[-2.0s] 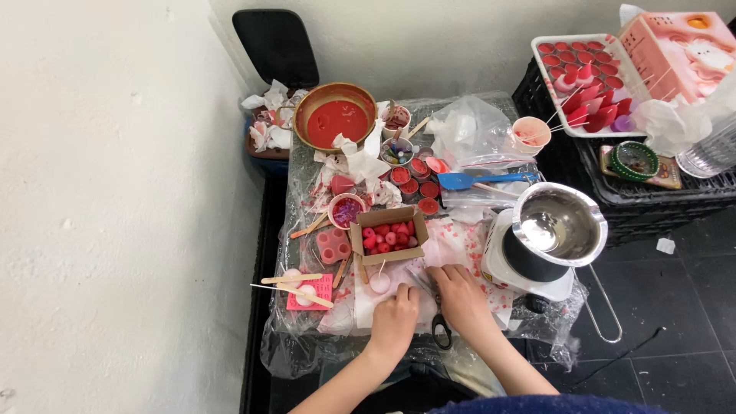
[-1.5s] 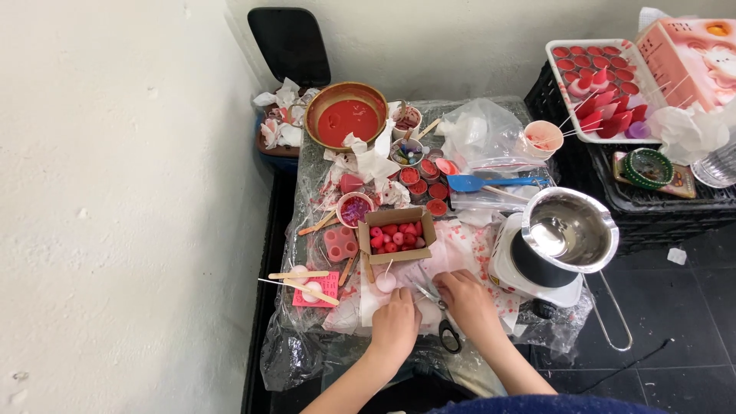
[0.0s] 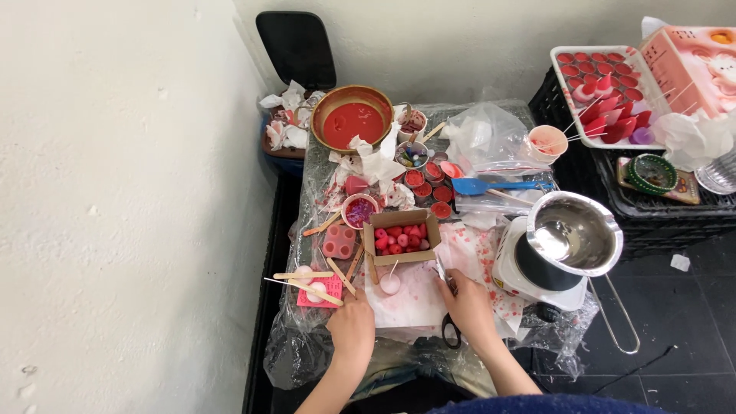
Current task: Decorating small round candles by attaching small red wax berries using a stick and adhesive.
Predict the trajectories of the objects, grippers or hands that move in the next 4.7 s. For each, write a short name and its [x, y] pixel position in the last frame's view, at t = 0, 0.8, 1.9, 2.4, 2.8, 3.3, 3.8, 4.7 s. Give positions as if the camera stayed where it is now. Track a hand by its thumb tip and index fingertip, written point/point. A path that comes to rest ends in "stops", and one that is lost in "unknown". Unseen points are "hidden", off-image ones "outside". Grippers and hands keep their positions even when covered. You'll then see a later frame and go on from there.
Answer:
black-handled scissors: [449, 308] [420, 290] [420, 290] [411, 274] [407, 272] [398, 292] stops
cardboard box of wax berries: [401, 238] [376, 234] stops
steel melting pot with wire handle: [574, 233] [574, 233] [574, 233] [574, 233] [529, 232] [492, 224] [514, 225] [508, 227]
wax-stained paper sheet: [437, 281] [440, 280] [441, 277] [441, 277] [441, 277] [453, 281] stops
left hand: [359, 304]/[357, 300] [368, 308]/[357, 298] [403, 325]/[380, 315] [429, 321]/[421, 291] [425, 323]/[418, 290] [448, 286]/[445, 255] [447, 245]/[446, 243] [442, 264]/[446, 257]
right hand: [438, 280]/[444, 276] [406, 255]/[411, 242] [458, 290]/[461, 284] [581, 298]/[620, 307] [544, 295]/[564, 303] [507, 287]/[528, 298] [526, 289]/[547, 297] [523, 289]/[546, 298]

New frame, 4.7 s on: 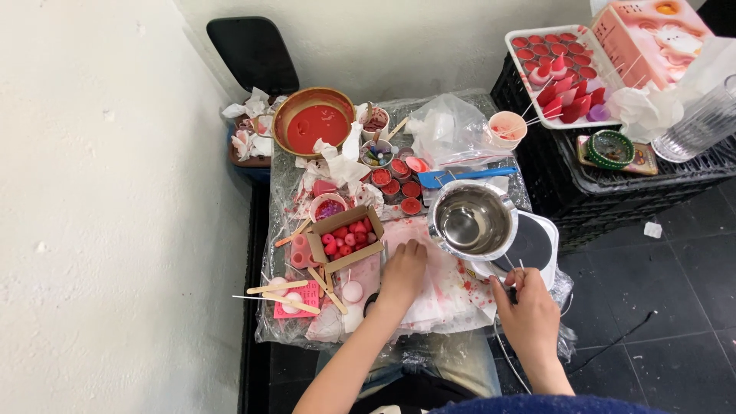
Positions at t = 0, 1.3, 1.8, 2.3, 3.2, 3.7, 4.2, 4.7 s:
black-handled scissors: [375, 296] [379, 290] [385, 274] [387, 274] [382, 288] [375, 299] stops
steel melting pot with wire handle: [473, 220] [464, 238] [464, 236] [464, 237] [427, 246] stops
wax-stained paper sheet: [430, 279] [422, 292] stops
left hand: [417, 262]/[419, 254] [401, 279]/[405, 265] [404, 276]/[407, 267] [407, 283]/[409, 277] [389, 309]/[392, 297] [372, 323]/[370, 307] [350, 314]/[336, 298] [361, 304]/[338, 284]
right hand: [492, 280]/[515, 287] [492, 296]/[515, 300] [492, 295]/[515, 297] [492, 295]/[514, 294] [471, 310]/[482, 319] [410, 315]/[402, 279] [388, 310]/[385, 294] [378, 317]/[385, 286]

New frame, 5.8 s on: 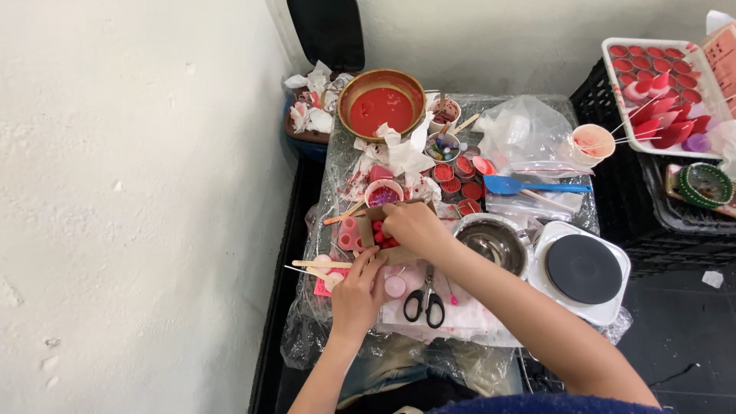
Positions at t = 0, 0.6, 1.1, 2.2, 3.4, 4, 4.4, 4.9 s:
small round pink candle with wick: [394, 286] [394, 286] [393, 280] [374, 275] [409, 272] [393, 274] [388, 275] [398, 272]
pink wax strawberry: hidden hidden [428, 252] hidden [416, 256] [408, 221] hidden hidden
left hand: [382, 269]/[382, 258] [398, 302]/[382, 271] [390, 291]/[378, 252] [374, 287]/[361, 259] [405, 281]/[404, 256] [389, 283]/[389, 261] [384, 284]/[385, 264] [392, 281]/[395, 258]
right hand: [395, 232]/[395, 234] [392, 229]/[396, 228] [433, 248]/[432, 242] [411, 223]/[405, 213] [420, 267]/[423, 253] [418, 222]/[426, 212] [422, 233]/[417, 215] [431, 262]/[417, 244]

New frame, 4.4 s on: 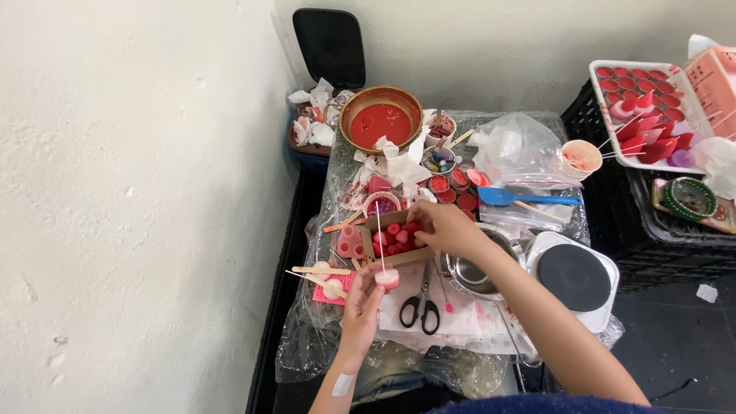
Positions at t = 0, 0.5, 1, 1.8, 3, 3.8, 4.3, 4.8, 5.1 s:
small round pink candle with wick: [386, 278] [396, 275] [388, 278] [388, 278] [404, 280] stops
red wax berry: hidden hidden hidden hidden [436, 253] [428, 235] [483, 248] [480, 251] [479, 253]
left hand: [382, 285]/[383, 267] [389, 283]/[393, 261] [384, 288]/[387, 266] [384, 286]/[388, 267] [401, 286]/[405, 268] [397, 286]/[398, 269] [408, 294]/[401, 274] stops
right hand: [419, 237]/[414, 220] [427, 264]/[413, 247] [421, 239]/[417, 221] [429, 256]/[416, 240] [438, 252]/[423, 252] [428, 241]/[422, 226] [485, 251]/[481, 244] [482, 251]/[481, 254] [482, 251]/[484, 253]

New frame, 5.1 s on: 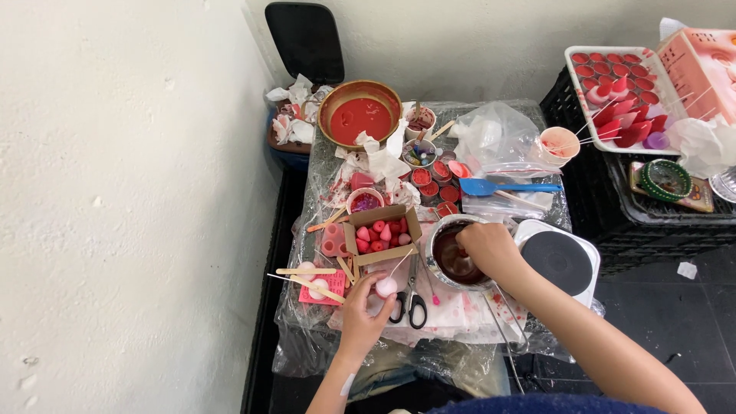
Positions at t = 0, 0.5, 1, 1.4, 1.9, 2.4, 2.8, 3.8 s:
small round pink candle with wick: [385, 286] [379, 289] [377, 295] [378, 293] [381, 294] [372, 294] [353, 295] [359, 302]
red wax berry: [464, 250] [463, 253] [465, 253] [467, 244] [467, 238] [445, 242] [425, 247] [414, 259]
left hand: [394, 295]/[383, 276] [385, 294]/[381, 275] [383, 290]/[387, 285] [387, 291]/[389, 287] [394, 288]/[391, 285] [386, 283]/[381, 282] [367, 285]/[363, 284] [375, 292]/[376, 275]
right hand: [467, 248]/[470, 249] [468, 251]/[468, 250] [471, 255]/[468, 248] [477, 245]/[470, 236] [477, 239]/[469, 231] [458, 241]/[445, 238] [437, 244]/[425, 241] [421, 256]/[413, 251]

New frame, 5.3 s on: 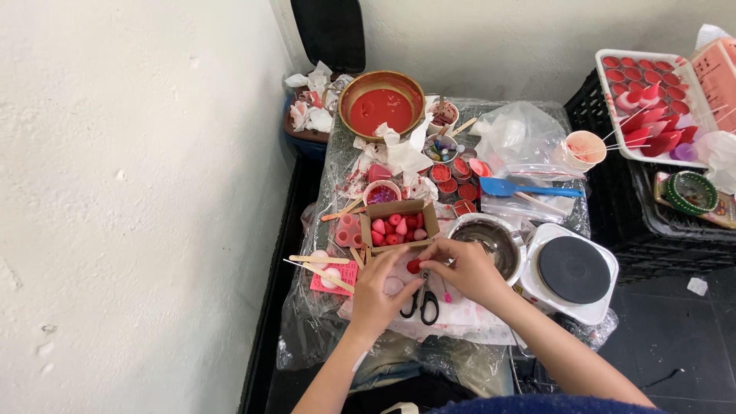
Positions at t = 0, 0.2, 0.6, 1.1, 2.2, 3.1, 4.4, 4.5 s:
small round pink candle with wick: [392, 286] [392, 286] [393, 284] [394, 285] [396, 283] [395, 280] [409, 285] [410, 286]
red wax berry: [414, 266] [406, 270] [396, 281] [393, 283] [396, 281] [394, 277] [402, 282] [401, 283]
left hand: [422, 282]/[406, 249] [414, 278]/[407, 263] [400, 289]/[394, 275] [397, 292]/[391, 278] [400, 295]/[391, 266] [395, 282]/[394, 271] [402, 290]/[401, 275] [401, 289]/[400, 275]
right hand: [425, 265]/[427, 259] [421, 266]/[423, 258] [416, 268]/[422, 261] [413, 277]/[418, 267] [504, 267]/[497, 252] [478, 287]/[478, 278] [406, 302]/[411, 271] [406, 303]/[412, 273]

